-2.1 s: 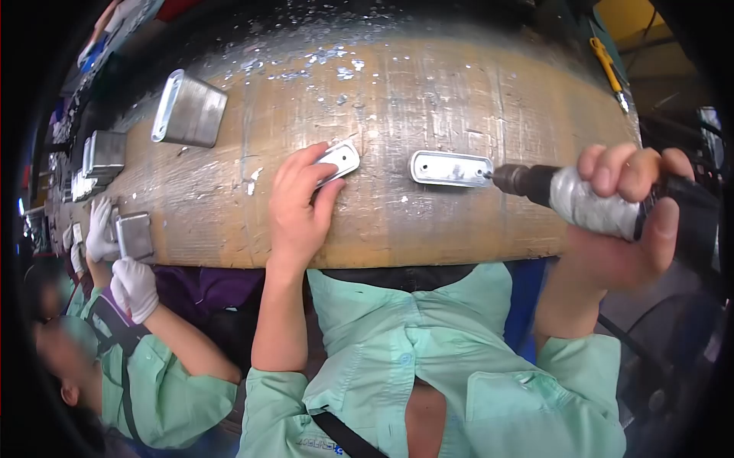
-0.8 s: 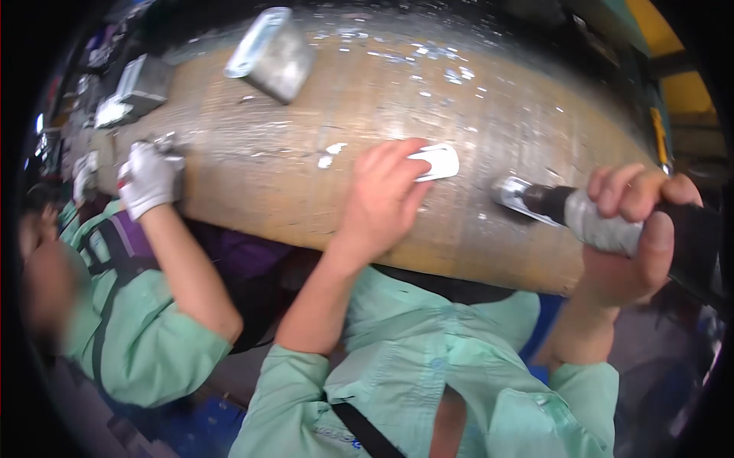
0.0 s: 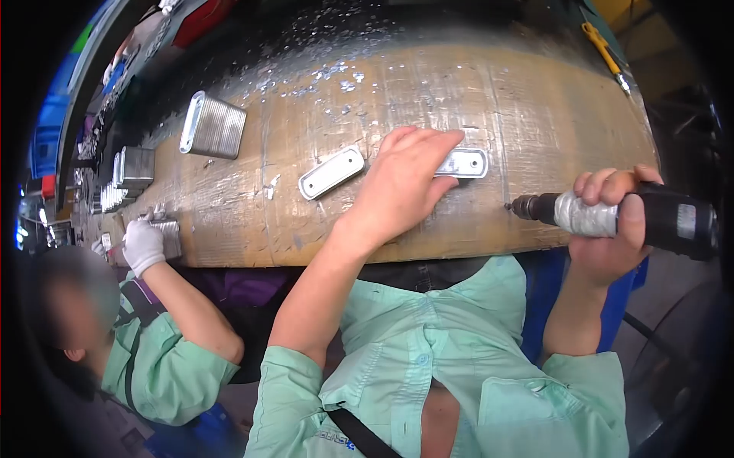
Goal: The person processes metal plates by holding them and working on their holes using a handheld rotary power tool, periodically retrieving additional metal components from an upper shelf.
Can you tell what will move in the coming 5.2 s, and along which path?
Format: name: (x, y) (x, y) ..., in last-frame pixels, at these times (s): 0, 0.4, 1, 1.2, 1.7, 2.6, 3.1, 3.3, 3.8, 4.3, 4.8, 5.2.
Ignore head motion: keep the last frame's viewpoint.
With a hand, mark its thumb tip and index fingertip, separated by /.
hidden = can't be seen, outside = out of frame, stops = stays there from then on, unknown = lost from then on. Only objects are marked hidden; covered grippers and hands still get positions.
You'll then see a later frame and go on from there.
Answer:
black power drill with taped grip: (617, 216) (602, 202) (578, 148) (556, 134) (524, 136) (434, 114) (583, 190) (600, 198) (586, 184) (566, 144) (528, 127) (469, 124)
oblong metal plate with two holes: (450, 161) (369, 157) (332, 170) (332, 170) (332, 170) (332, 170) (332, 170) (332, 170) hidden hidden hidden hidden
oblong metal plate with two holes: hidden (449, 163) (449, 163) (449, 163) (449, 163) (449, 163) (449, 163) (449, 163) (331, 172) stops
left hand: (450, 182)/(460, 138) (372, 177)/(369, 149) (342, 183)/(337, 170) (340, 182)/(335, 169) (338, 184)/(333, 171) (337, 182)/(330, 171) (429, 182)/(432, 142) (453, 181)/(461, 145) (333, 188)/(326, 175) (342, 182)/(337, 170) stops
right hand: (631, 205)/(642, 159) (626, 191)/(629, 146) (637, 140)/(607, 58) (596, 124)/(574, 55) (594, 111)/(548, 24) (471, 85)/(427, 31) (612, 183)/(609, 109) (601, 189)/(612, 134) (608, 169)/(605, 116) (632, 139)/(596, 55) (575, 132)/(552, 64) (535, 107)/(488, 20)

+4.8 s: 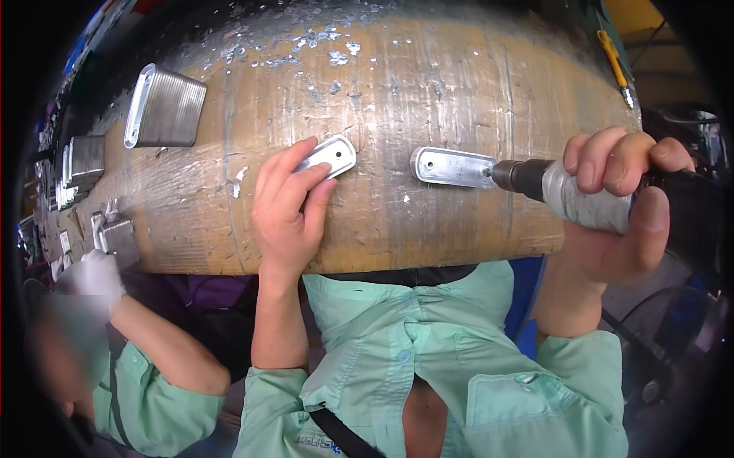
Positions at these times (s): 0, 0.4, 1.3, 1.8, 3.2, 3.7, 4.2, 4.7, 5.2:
black power drill with taped grip: (614, 198) (587, 207) (627, 276) (628, 259) (611, 187) (534, 159) (559, 191) (610, 261) (612, 246)
oblong metal plate with two holes: (456, 168) (456, 168) (456, 168) (428, 158) (315, 163) (315, 163) (315, 163) (315, 163) hidden
oblong metal plate with two holes: hidden hidden hidden (457, 166) (457, 166) (457, 166) (457, 166) (459, 167) (307, 168)
left hand: (327, 180)/(324, 166) (326, 183)/(320, 170) (416, 198)/(423, 161) (432, 189)/(442, 160) (322, 183)/(316, 167) (318, 184)/(313, 169) (318, 188)/(311, 168) (441, 189)/(457, 166) (311, 195)/(302, 172)
right hand: (657, 226)/(666, 152) (670, 239)/(673, 110) (657, 290)/(682, 208) (638, 258)/(653, 197) (668, 198)/(663, 109) (618, 160)/(581, 34) (632, 216)/(638, 88) (615, 262)/(640, 182) (631, 242)/(642, 177)

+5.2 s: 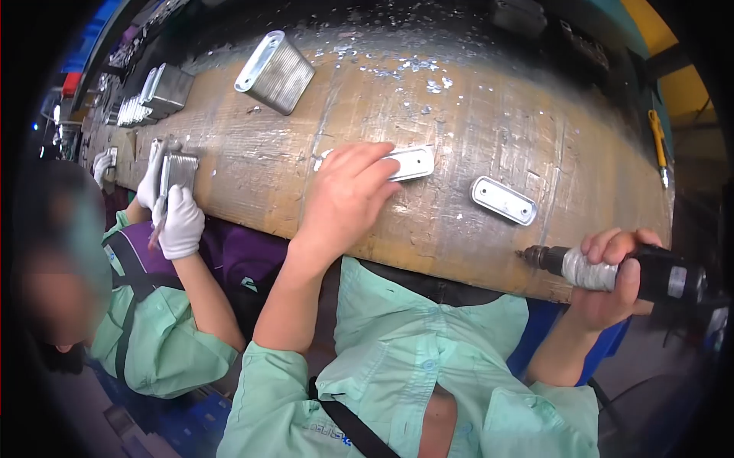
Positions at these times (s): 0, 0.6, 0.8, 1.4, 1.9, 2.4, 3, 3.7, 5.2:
black power drill with taped grip: (617, 273) (635, 252) (627, 233) (604, 219) (598, 195) (658, 271) (649, 279) (636, 265) (612, 208)
oblong metal plate with two holes: (503, 200) (503, 200) (503, 200) (503, 200) (503, 200) (503, 200) (510, 203) (399, 167) (406, 164)
left hand: (393, 187)/(394, 166) (400, 184)/(401, 168) (398, 181)/(401, 165) (398, 182)/(401, 165) (396, 182)/(399, 166) (430, 209)/(446, 181) (509, 218)/(536, 199) (392, 189)/(394, 164) (410, 176)/(411, 160)
right hand: (631, 269)/(646, 223) (650, 254)/(673, 198) (635, 233)/(658, 186) (624, 239)/(646, 160) (570, 198)/(595, 137) (672, 271)/(692, 232) (656, 284)/(672, 249) (665, 269)/(669, 239) (627, 220)/(644, 150)

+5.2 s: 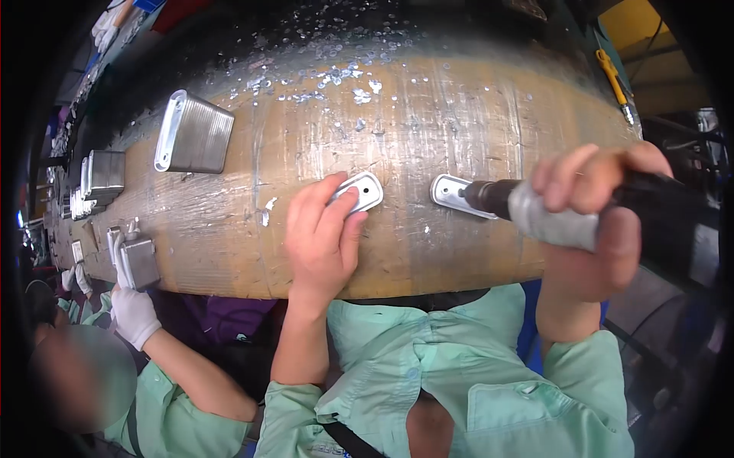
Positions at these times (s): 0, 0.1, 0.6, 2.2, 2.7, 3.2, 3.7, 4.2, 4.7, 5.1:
black power drill with taped grip: (602, 220) (577, 209) (600, 203) hidden hidden (561, 234) (619, 253) (585, 227) (555, 222) (524, 205)
oblong metal plate with two holes: (467, 196) (467, 196) (467, 196) hidden (348, 200) stops
right hand: (623, 232)/(634, 134) (593, 217)/(605, 120) (565, 208)/(577, 114) unknown

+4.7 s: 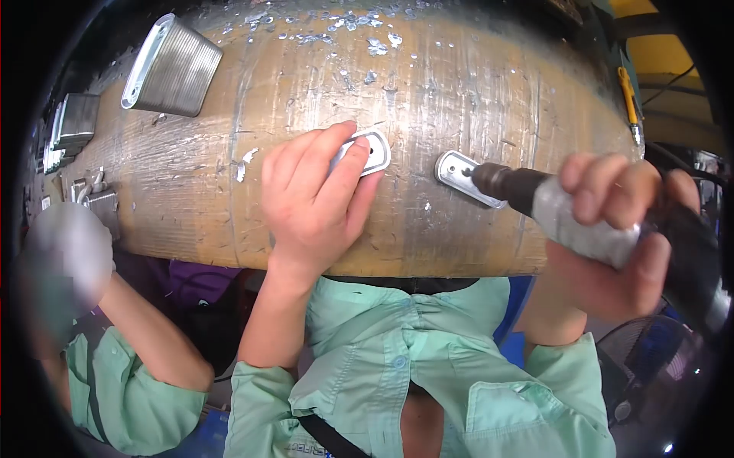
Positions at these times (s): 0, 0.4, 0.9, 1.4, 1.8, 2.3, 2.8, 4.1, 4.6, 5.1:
black power drill with taped grip: (610, 235) (593, 210) (644, 252) (645, 260) (630, 252) (627, 248) (625, 238) (601, 224) (557, 162) (622, 207)
oblong metal plate with two holes: (471, 180) (471, 180) (471, 180) (483, 193) (343, 165) (344, 159) stops
left hand: (366, 170)/(365, 144) (367, 171)/(361, 147) (438, 210)/(463, 183) (475, 216)/(500, 191) (353, 192)/(360, 161) (346, 186)/(352, 155) (336, 180)/(346, 152) stops
right hand: (656, 278)/(686, 187) (610, 232)/(641, 145) (656, 249)/(674, 205) (650, 258)/(665, 216) (650, 257)/(661, 215) (651, 252)/(662, 206) (647, 256)/(666, 186) (652, 294)/(683, 161) (617, 200)/(625, 91) (673, 229)/(682, 143)

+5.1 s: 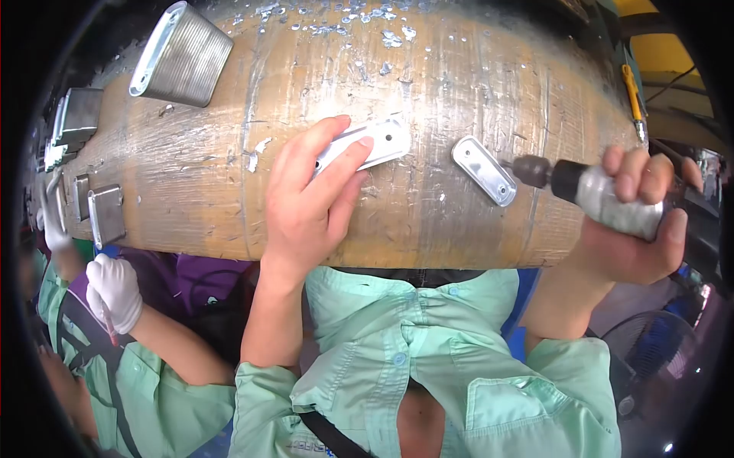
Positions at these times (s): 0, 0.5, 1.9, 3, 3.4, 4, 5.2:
black power drill with taped grip: (631, 206) (640, 227) (632, 236) (617, 203) (620, 161) (608, 138) (639, 269)
oblong metal plate with two holes: (484, 172) (484, 172) (359, 149) (366, 149) stops
oblong metal plate with two holes: hidden hidden (502, 157) (502, 157) (502, 157) (502, 157) (471, 201)
left hand: (355, 173)/(366, 142) (483, 207)/(517, 186) (363, 171)/(373, 146) (360, 170)/(368, 145) (356, 171)/(365, 144) (365, 170)/(368, 142) (443, 222)/(471, 206)
right hand: (675, 230)/(687, 154) (661, 228)/(670, 193) (660, 252)/(673, 195) (659, 222)/(668, 163) (661, 159)/(665, 114) (649, 142)/(649, 105) (637, 262)/(665, 232)

